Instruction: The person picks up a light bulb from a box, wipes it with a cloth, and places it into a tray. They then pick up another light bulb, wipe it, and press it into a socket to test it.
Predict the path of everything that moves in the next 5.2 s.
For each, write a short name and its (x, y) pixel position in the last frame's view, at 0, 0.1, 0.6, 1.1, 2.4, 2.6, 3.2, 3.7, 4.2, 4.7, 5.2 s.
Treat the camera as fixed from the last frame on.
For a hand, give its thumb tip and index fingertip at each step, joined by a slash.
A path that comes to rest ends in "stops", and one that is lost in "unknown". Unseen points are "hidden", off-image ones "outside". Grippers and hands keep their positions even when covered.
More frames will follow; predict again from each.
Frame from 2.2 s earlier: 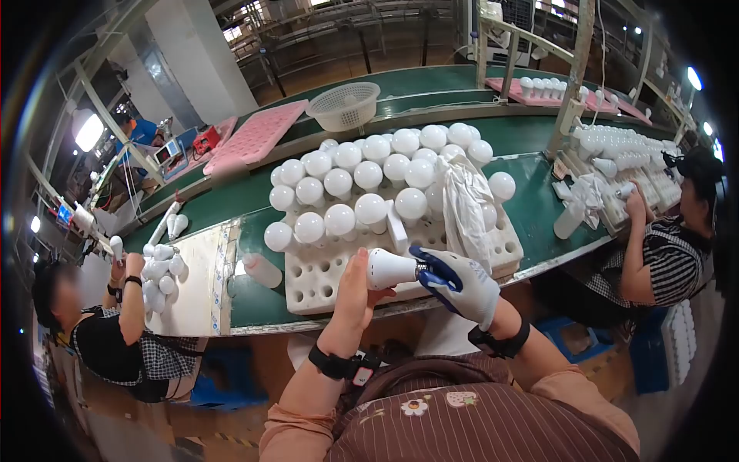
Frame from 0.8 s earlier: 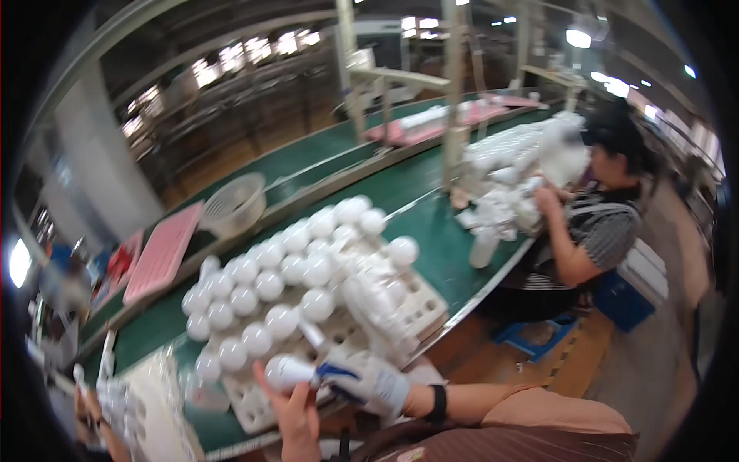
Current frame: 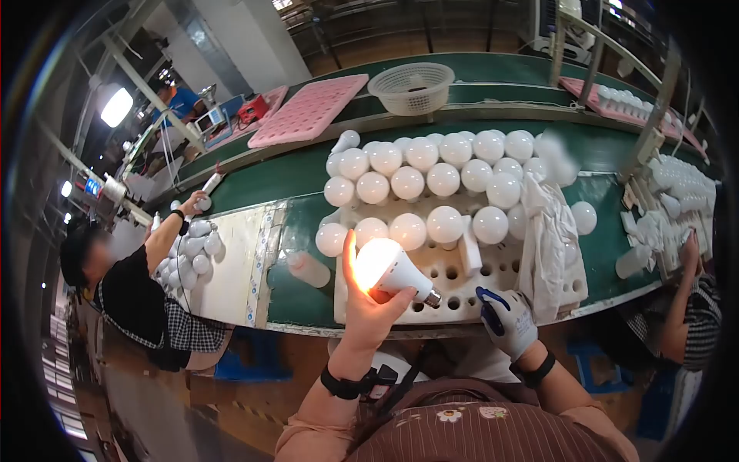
white light bulb: (393, 270) (388, 269) (380, 271) (377, 279) (389, 299) (439, 285) (500, 262) (419, 281) (428, 294) (331, 352) (226, 284)
white cloth: (544, 245) (544, 245) (544, 245) (544, 245) (537, 244) (543, 254) (526, 268) (539, 230) (547, 232) stops
left hand: (411, 293)/(352, 235) (409, 293)/(347, 233) (406, 300)/(337, 237) (401, 306)/(326, 241) (358, 274)/(375, 255) (412, 253)/(436, 242) (510, 258)/(522, 245) (388, 257)/(414, 237) (390, 289)/(402, 262) (303, 358)/(319, 326) (209, 283)/(227, 281)
right hand: (485, 313)/(481, 292) (486, 311)/(481, 292) (486, 311)/(480, 292) (486, 311)/(481, 291) (551, 245)/(556, 217) (573, 241)/(574, 219) (562, 252)/(565, 225) (559, 250)/(570, 214) (467, 337)/(463, 327) (435, 327)/(429, 313) (442, 310)/(433, 298)

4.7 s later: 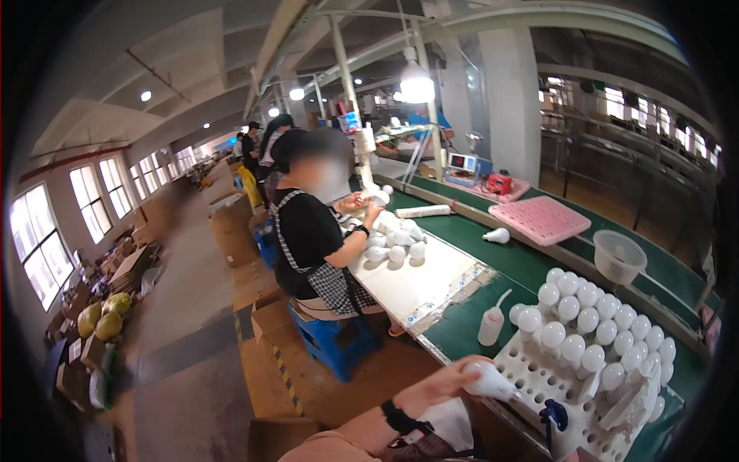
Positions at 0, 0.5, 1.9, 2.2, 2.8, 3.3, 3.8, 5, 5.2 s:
white light bulb: (490, 381) (421, 284) hidden hidden hidden hidden hidden hidden hidden
white light bulb: (612, 377) (612, 377) (612, 377) (612, 377) (612, 377) (612, 377) (623, 359) (543, 395) (549, 394)
white sponge block: (589, 388) (589, 388) (589, 388) (589, 388) (589, 388) (589, 388) (592, 389) (555, 398) (572, 404)
left hand: (478, 370)/(491, 361) (413, 272)/(422, 283) (455, 256)/(460, 253) (502, 340)/(507, 336) (547, 371)/(552, 360) (603, 377)/(617, 357) (615, 372)/(632, 336) (532, 410)/(552, 379) (536, 408)/(552, 378)
right hand: (548, 414)/(549, 404) (552, 410)/(553, 399) (551, 420)/(551, 411) (553, 410)/(554, 399) (597, 435)/(608, 418) (636, 400)/(657, 381) (596, 410)/(610, 397) (553, 420)/(564, 395) (565, 419)/(576, 396)

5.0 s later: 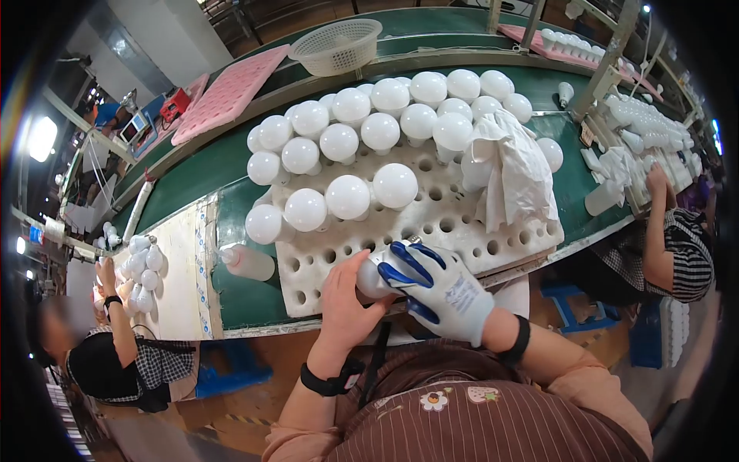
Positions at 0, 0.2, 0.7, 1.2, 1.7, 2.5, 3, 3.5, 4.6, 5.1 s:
white light bulb: (376, 275) (382, 268) (383, 272) (381, 273) (383, 266) (389, 268) (396, 263) (400, 259) (408, 257) (394, 258)
white sponge block: (396, 261) (427, 240) (411, 237) (395, 253) (396, 247) (410, 253) (427, 238) (445, 233) (438, 230) (457, 204)
left hand: (386, 299)/(364, 253) (386, 295)/(363, 253) (392, 294)/(372, 257) (388, 290)/(371, 252) (386, 285)/(370, 245) (396, 288)/(377, 249) (395, 289)/(378, 246) (398, 288)/(384, 242) (411, 282)/(396, 234) (357, 257)/(388, 259)
right hand: (422, 295)/(398, 264) (437, 270)/(419, 239) (427, 285)/(409, 254) (419, 297)/(397, 270) (424, 287)/(403, 259) (431, 282)/(413, 254) (442, 271)/(426, 242) (454, 270)/(441, 242) (449, 273)/(435, 246) (461, 246)/(453, 210)

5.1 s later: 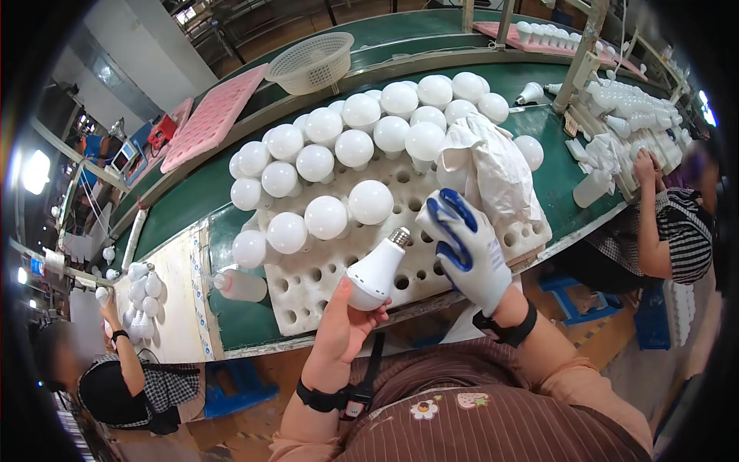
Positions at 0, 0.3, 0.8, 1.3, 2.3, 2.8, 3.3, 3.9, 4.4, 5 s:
white light bulb: (375, 273) (365, 275) (340, 287) (404, 245) (415, 211) (476, 208) (452, 282) (471, 270) (458, 269) (427, 263)
white cloth: (490, 164) (490, 164) (490, 164) (513, 198) (499, 198) (488, 164) (494, 243) (504, 240) (501, 290) (484, 265)
white sponge block: (430, 216) (408, 203) (411, 214) stops
left hand: (339, 275)/(370, 274) (326, 279)/(373, 276) (303, 295)/(340, 279) (365, 239)/(390, 234) (378, 222)/(440, 218) (430, 215)/(469, 196) (426, 230)/(447, 201) (497, 287)/(468, 212) (472, 315)/(382, 202) (394, 246)/(417, 225)
right hand: (440, 257)/(428, 223) (416, 230)/(416, 191) (484, 183)/(504, 121) (551, 211)/(554, 169) (538, 188)/(519, 169) (522, 187)/(529, 158) (519, 243)/(507, 194) (515, 229)/(500, 181) (500, 242)/(465, 222) (482, 268)/(484, 224)

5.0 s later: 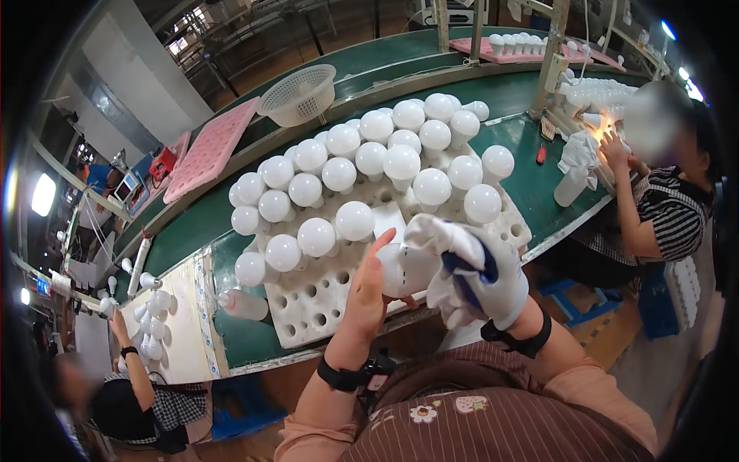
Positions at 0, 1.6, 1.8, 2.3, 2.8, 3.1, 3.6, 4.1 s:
white light bulb: (404, 268) (419, 284) (402, 281) (392, 289) (341, 286) (334, 278) (339, 287) (375, 284)
white cloth: (453, 263) (476, 279) (486, 252) (449, 233) (452, 201) (453, 203) (467, 205) (467, 205)
left hand: (371, 253)/(396, 236) (423, 318)/(372, 245) (409, 315)/(345, 245) (390, 311)/(344, 250) (305, 282)/(361, 270) (313, 279)/(364, 271) (332, 283)/(379, 277) (344, 289)/(358, 262)
right hand: (451, 265)/(449, 227) (478, 253)/(478, 222) (503, 227)/(496, 198) (442, 220)/(445, 180) (452, 187)/(458, 148) (464, 194)/(470, 156) (407, 314)/(402, 236) (384, 320)/(381, 255)

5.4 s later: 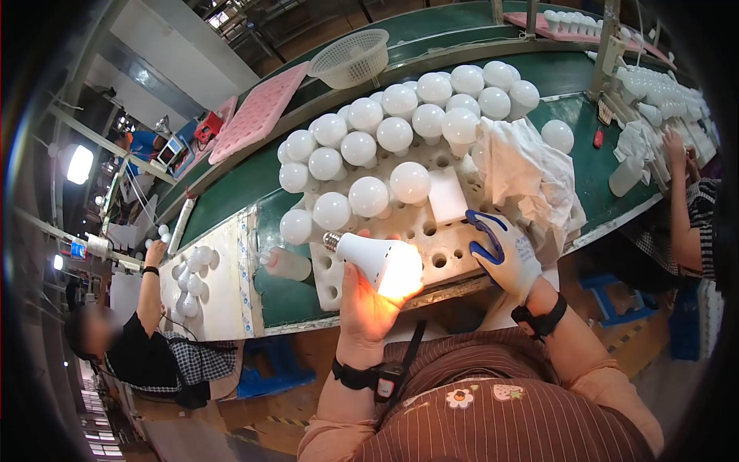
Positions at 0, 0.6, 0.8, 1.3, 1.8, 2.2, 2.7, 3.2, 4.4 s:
white light bulb: (379, 262) (367, 282) (365, 265) (372, 240) (421, 259) (446, 237) (522, 201) (315, 283) hidden
white cloth: (525, 179) (525, 179) (525, 179) (525, 179) (536, 180) (538, 177) (555, 206) (538, 222) hidden
left hand: (340, 262)/(361, 230) (322, 278)/(345, 241) (323, 261)/(347, 229) (329, 234)/(355, 204) (438, 284)/(389, 233) (460, 272)/(419, 213) (536, 232)/(487, 155) (300, 311)/(297, 263) (175, 264)/(177, 264)
right hand: (473, 249)/(472, 216) (475, 247)/(471, 218) (476, 246)/(471, 218) (479, 252)/(473, 221) (540, 165)/(544, 112) (551, 137)/(544, 114) (574, 180)/(573, 152) (550, 178)/(547, 155) (501, 233)/(503, 209)

